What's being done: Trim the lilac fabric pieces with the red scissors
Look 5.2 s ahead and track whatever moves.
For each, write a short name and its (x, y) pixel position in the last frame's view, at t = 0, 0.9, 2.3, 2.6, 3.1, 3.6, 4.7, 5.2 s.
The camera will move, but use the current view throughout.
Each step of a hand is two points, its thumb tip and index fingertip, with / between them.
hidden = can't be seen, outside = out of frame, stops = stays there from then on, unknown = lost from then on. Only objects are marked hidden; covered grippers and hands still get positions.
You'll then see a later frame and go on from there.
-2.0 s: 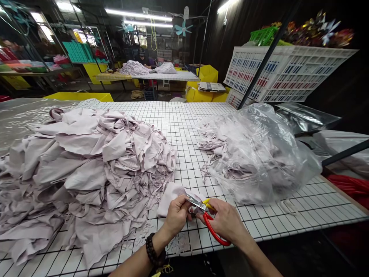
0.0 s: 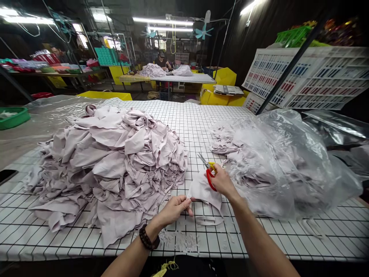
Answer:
red and yellow scissors: (209, 170) (212, 204) (210, 212) (211, 212) (232, 194) (226, 151) (228, 210) (244, 237)
lilac fabric piece: (205, 194) (201, 196) (201, 196) (201, 196) (195, 186) (141, 123) hidden hidden
left hand: (191, 198)/(196, 206) (190, 194)/(195, 200) (193, 201)/(196, 208) (194, 199)/(197, 205) (193, 181)/(192, 179) (160, 125)/(145, 110) (196, 203)/(196, 217) (209, 200)/(208, 219)
right hand: (206, 173)/(208, 170) (204, 210)/(211, 205) (203, 210)/(214, 214) (205, 211)/(217, 217) (229, 194)/(231, 196) (222, 150)/(225, 148) (215, 208)/(220, 208) (227, 237)/(230, 237)

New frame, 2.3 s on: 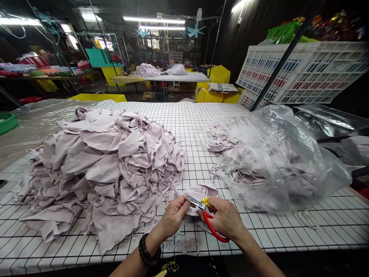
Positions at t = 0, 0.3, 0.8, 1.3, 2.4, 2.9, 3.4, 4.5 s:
red and yellow scissors: (207, 212) (208, 212) (229, 192) (222, 150) (224, 209) (240, 236) (232, 225) (210, 207)
lilac fabric piece: (198, 196) (198, 196) (192, 186) (134, 126) hidden hidden hidden hidden
left hand: (190, 202)/(193, 208) (190, 200)/(194, 206) (189, 181)/(188, 180) (154, 126)/(138, 112) (193, 204)/(194, 218) (205, 200)/(206, 219) (208, 205)/(211, 208) (194, 195)/(194, 203)
right hand: (200, 211)/(211, 213) (203, 211)/(214, 217) (226, 193)/(228, 194) (217, 149)/(220, 147) (212, 208)/(217, 208) (224, 237)/(227, 236) (220, 223)/(219, 219) (203, 214)/(213, 207)

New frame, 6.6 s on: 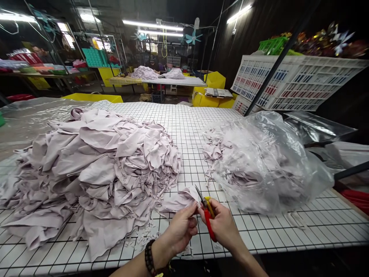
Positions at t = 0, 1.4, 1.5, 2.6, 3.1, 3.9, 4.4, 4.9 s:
red and yellow scissors: (207, 211) (194, 204) (202, 202) (200, 216) (210, 206) (205, 158) (195, 186) (201, 178)
lilac fabric piece: (181, 202) (187, 217) (193, 216) (182, 206) (188, 210) (121, 125) hidden hidden
left hand: (197, 203)/(201, 208) (179, 199)/(185, 203) (181, 199)/(184, 203) (187, 205)/(187, 212) (190, 214)/(187, 204) (135, 133)/(126, 126) (177, 195)/(174, 191) (181, 199)/(182, 189)
right hand: (199, 210)/(203, 212) (187, 206)/(189, 204) (193, 207)/(199, 205) (195, 217)/(204, 216) (203, 211)/(214, 213) (202, 156)/(204, 154) (192, 189)/(191, 184) (198, 180)/(199, 177)

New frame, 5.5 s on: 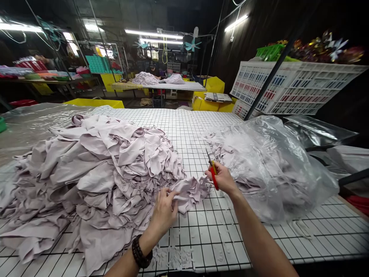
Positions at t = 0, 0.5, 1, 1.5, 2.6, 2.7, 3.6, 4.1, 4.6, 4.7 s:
red and yellow scissors: (213, 170) (230, 216) (228, 234) (217, 255) (212, 219) (211, 221) (210, 223) (219, 211) (235, 204) (239, 204)
lilac fabric piece: (189, 192) (190, 207) (191, 207) (193, 209) (194, 216) (193, 216) (189, 211) (192, 213) (196, 212) (205, 215)
left hand: (177, 201)/(181, 195) (209, 207)/(214, 212) (212, 216)/(211, 220) (213, 220)/(217, 225) (191, 206)/(194, 212) (192, 207)/(194, 215) (195, 209)/(194, 217) (193, 210)/(196, 217) (204, 243)/(210, 231) (191, 231)/(195, 212)
right hand: (206, 172)/(209, 172) (219, 220)/(225, 219) (221, 240)/(224, 238) (222, 264)/(218, 259) (207, 223)/(214, 221) (208, 227)/(215, 223) (203, 223)/(215, 226) (210, 213)/(215, 225) (222, 208)/(226, 207) (227, 208)/(230, 207)

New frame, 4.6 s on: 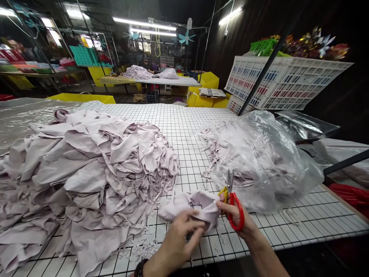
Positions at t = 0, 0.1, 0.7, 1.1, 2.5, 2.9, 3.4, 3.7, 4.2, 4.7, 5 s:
red and yellow scissors: (230, 197) (234, 197) (228, 201) (195, 200) (192, 202) (200, 211) (197, 213) (199, 215) (200, 215) (229, 206) (212, 190)
lilac fabric piece: (192, 207) (201, 209) (197, 211) (201, 206) (192, 213) (188, 216) (190, 212) (190, 212) (191, 210) (198, 208) (120, 117)
left hand: (201, 236)/(207, 224) (188, 225)/(192, 207) (175, 198)/(176, 199) (175, 197)/(176, 200) (179, 199)/(184, 205) (181, 199)/(184, 208) (183, 204)/(184, 213) (185, 203)/(185, 211) (186, 203)/(187, 212) (192, 207)/(192, 204) (123, 115)/(114, 113)
right hand: (218, 201)/(221, 200) (222, 201)/(225, 200) (222, 203)/(225, 202) (189, 204)/(192, 197) (187, 205)/(189, 204) (194, 219)/(202, 213) (193, 218)/(199, 213) (194, 217)/(202, 218) (194, 217)/(206, 222) (223, 206)/(230, 211) (212, 190)/(211, 190)

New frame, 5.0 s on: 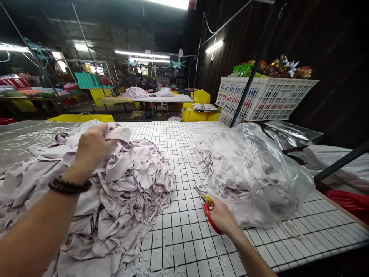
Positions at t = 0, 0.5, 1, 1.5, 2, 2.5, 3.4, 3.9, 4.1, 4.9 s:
red and yellow scissors: (208, 205) (233, 162) (215, 162) (178, 239) (187, 219) (205, 215) (186, 199) (190, 205) (188, 208) (202, 221)
lilac fabric piece: hidden hidden (217, 172) (185, 198) (178, 215) (186, 215) (181, 216) (181, 214) (181, 214) (186, 210)
left hand: (120, 137)/(112, 135) (152, 181)/(155, 172) (172, 211)/(175, 207) (179, 216)/(179, 220) (164, 222)/(169, 224) (180, 216)/(184, 229) (179, 224)/(184, 223) (178, 215)/(185, 219) (178, 217)/(184, 222) (180, 213)/(184, 216)
right hand: (207, 205)/(206, 205) (233, 162)/(232, 161) (212, 161)/(212, 159) (184, 247)/(181, 242) (189, 222)/(188, 219) (195, 214)/(200, 212) (186, 208)/(185, 204) (183, 218)/(186, 207) (182, 217)/(186, 210) (194, 230)/(203, 223)

